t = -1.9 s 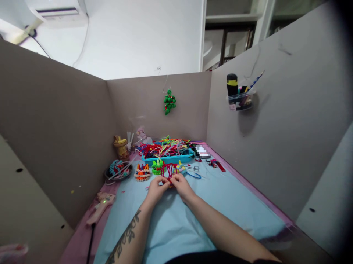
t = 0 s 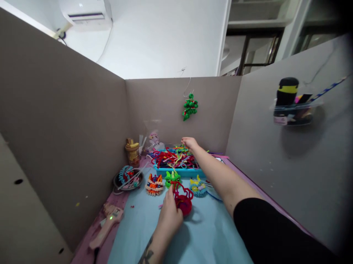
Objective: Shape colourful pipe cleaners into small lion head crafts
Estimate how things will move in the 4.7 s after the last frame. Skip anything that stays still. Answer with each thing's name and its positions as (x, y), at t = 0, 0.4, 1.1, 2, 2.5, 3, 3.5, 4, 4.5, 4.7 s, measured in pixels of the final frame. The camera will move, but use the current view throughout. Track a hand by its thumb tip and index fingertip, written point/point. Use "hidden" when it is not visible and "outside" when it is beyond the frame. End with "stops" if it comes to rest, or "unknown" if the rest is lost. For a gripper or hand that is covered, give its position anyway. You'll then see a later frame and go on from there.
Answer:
red pipe cleaner lion head frame: (183, 200) (185, 200) (188, 201) (190, 202) (190, 202) (191, 201) (190, 201) (189, 203) (186, 199) (190, 199)
lime green pipe cleaner: hidden hidden hidden hidden hidden hidden hidden (181, 152) (190, 129) (192, 124)
orange pipe cleaner: hidden hidden hidden hidden (191, 144) (191, 144) (191, 144) (191, 144) (189, 154) (190, 151)
tangled pile of colourful pipe cleaners: (179, 158) (179, 158) (179, 158) (182, 150) (181, 157) stops
left hand: (177, 211)/(173, 186) (176, 212)/(177, 191) (179, 213)/(179, 191) (184, 212)/(183, 196) (186, 211)/(183, 196) (184, 215)/(189, 204) (186, 214)/(191, 209) (187, 203)/(181, 194) (187, 205)/(191, 201) (192, 211)/(199, 210)
right hand: (182, 139)/(181, 139) (193, 124)/(193, 121) (191, 146)/(189, 144) (190, 140)/(189, 137) (190, 162)/(184, 155) (191, 153)/(187, 150) (194, 158)/(191, 159) (181, 145)/(181, 147) (192, 125)/(190, 130) (195, 121)/(193, 123)

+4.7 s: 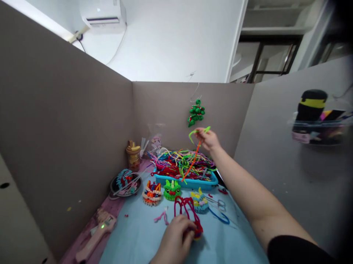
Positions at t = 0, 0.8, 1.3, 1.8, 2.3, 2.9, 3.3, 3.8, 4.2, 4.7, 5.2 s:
red pipe cleaner lion head frame: (189, 216) (189, 222) (190, 238) (192, 233) (192, 233) (192, 233) (190, 220) (186, 216) (188, 227) (188, 227) (190, 234)
lime green pipe cleaner: (197, 131) (240, 152) (215, 231) (216, 220) (221, 220) (214, 235) (228, 240) (229, 242) (236, 252) (236, 251) (238, 250)
orange pipe cleaner: (193, 162) (237, 255) stops
left hand: (191, 232)/(199, 231) (178, 212)/(179, 206) (192, 222)/(185, 208) (181, 216)/(184, 216) (185, 221)/(188, 218) (177, 214)/(179, 208) (182, 231)/(179, 211) (189, 227)/(184, 213) (191, 226)/(187, 215) (191, 226)/(190, 222) (188, 225)/(186, 215)
right hand: (201, 128)/(199, 131) (217, 157)/(210, 151) (195, 221)/(187, 211) (200, 219)/(195, 219) (202, 222)/(192, 211) (199, 229)/(194, 228) (199, 212)/(196, 213) (202, 213)/(198, 211) (195, 221)/(193, 223) (195, 221)/(191, 222) (194, 231)/(191, 234)

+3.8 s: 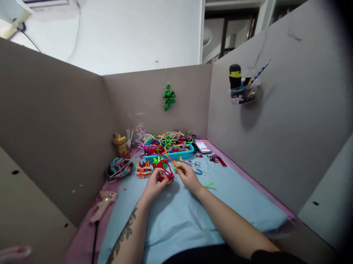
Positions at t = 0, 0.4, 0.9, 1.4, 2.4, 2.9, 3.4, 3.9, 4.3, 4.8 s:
red pipe cleaner lion head frame: (165, 173) (167, 179) (167, 180) (169, 183) (171, 181) stops
lime green pipe cleaner: (195, 181) (198, 184) (199, 184) (200, 183) (200, 185) (199, 183) (200, 182) (200, 184) (202, 186) (203, 188)
left hand: (169, 180)/(166, 174) (170, 178)/(168, 174) (170, 179)/(170, 178) (169, 180)/(168, 175) (171, 180)/(173, 180) (169, 176)/(170, 181) stops
right hand: (177, 170)/(175, 170) (173, 176)/(172, 178) (174, 176)/(171, 177) (172, 181)/(171, 184) (174, 177)/(171, 175) (173, 179)/(169, 179) (173, 179)/(172, 179) (175, 179)/(170, 179) (175, 177)/(172, 178) (175, 177)/(174, 179)

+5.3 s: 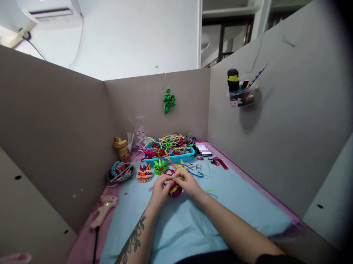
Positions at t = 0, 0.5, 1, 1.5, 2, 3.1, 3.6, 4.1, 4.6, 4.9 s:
red pipe cleaner lion head frame: (174, 186) (176, 190) (176, 195) (176, 195) (173, 180) (173, 173) (163, 173) (169, 177) (171, 174) (169, 173)
lime green pipe cleaner: (205, 191) (201, 183) (200, 177) (201, 177) (206, 186) (207, 186) (201, 176) (188, 172) (170, 212) (174, 215)
left hand: (172, 181)/(175, 180) (175, 184)/(177, 181) (176, 184)/(176, 187) (174, 185)/(173, 189) (166, 178)/(163, 175) (170, 181)/(169, 177) (169, 179)/(163, 170) (171, 182)/(167, 173) (174, 186)/(172, 175) (173, 185)/(172, 179)
right hand: (174, 178)/(175, 180) (174, 180)/(173, 181) (177, 181)/(175, 183) (177, 183)/(174, 185) (181, 173)/(179, 175) (184, 172)/(179, 172) (182, 175)/(178, 172) (177, 172)/(176, 172) (174, 178)/(177, 175) (173, 177)/(174, 179)

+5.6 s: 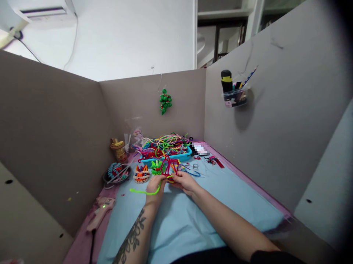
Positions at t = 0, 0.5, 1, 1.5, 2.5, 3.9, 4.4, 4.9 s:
lime green pipe cleaner: (152, 193) (147, 186) (149, 194) (147, 189) (154, 201) (149, 192) (152, 197) (152, 196)
left hand: (166, 180)/(167, 180) (162, 177)/(162, 180) (165, 178)/(166, 182) (165, 178)/(165, 184) (171, 185)/(172, 187) (167, 180)/(168, 183) (168, 181)/(167, 182) (169, 181)/(166, 180)
right hand: (171, 176)/(172, 177) (170, 178)/(173, 180) (171, 178)/(170, 176) (171, 180)/(172, 177) (176, 171)/(178, 173) (179, 169)/(179, 168) (170, 179)/(169, 181) (170, 180)/(170, 180)

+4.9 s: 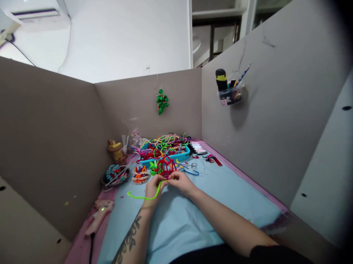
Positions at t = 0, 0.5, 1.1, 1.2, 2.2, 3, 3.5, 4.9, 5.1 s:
red pipe cleaner lion head frame: (167, 169) (171, 166) (176, 163) (176, 163) (166, 171) (164, 174) (165, 174) (169, 170) (169, 171)
lime green pipe cleaner: (151, 197) (157, 199) (153, 179) (153, 176) (169, 181) (166, 181) (165, 188) (165, 172) (165, 170)
left hand: (167, 182)/(165, 181) (161, 178)/(164, 176) (160, 178)/(162, 176) (149, 175)/(150, 171) (163, 176)/(164, 178) (166, 183)/(162, 177) (167, 181)/(165, 184) (161, 179)/(157, 173) (166, 183)/(166, 178)
right hand: (168, 180)/(169, 180) (171, 176)/(171, 176) (174, 172)/(174, 173) (175, 173)/(175, 173) (169, 182)/(167, 181) (169, 186)/(165, 186) (169, 186)/(166, 186) (170, 179)/(171, 180) (169, 180)/(170, 181)

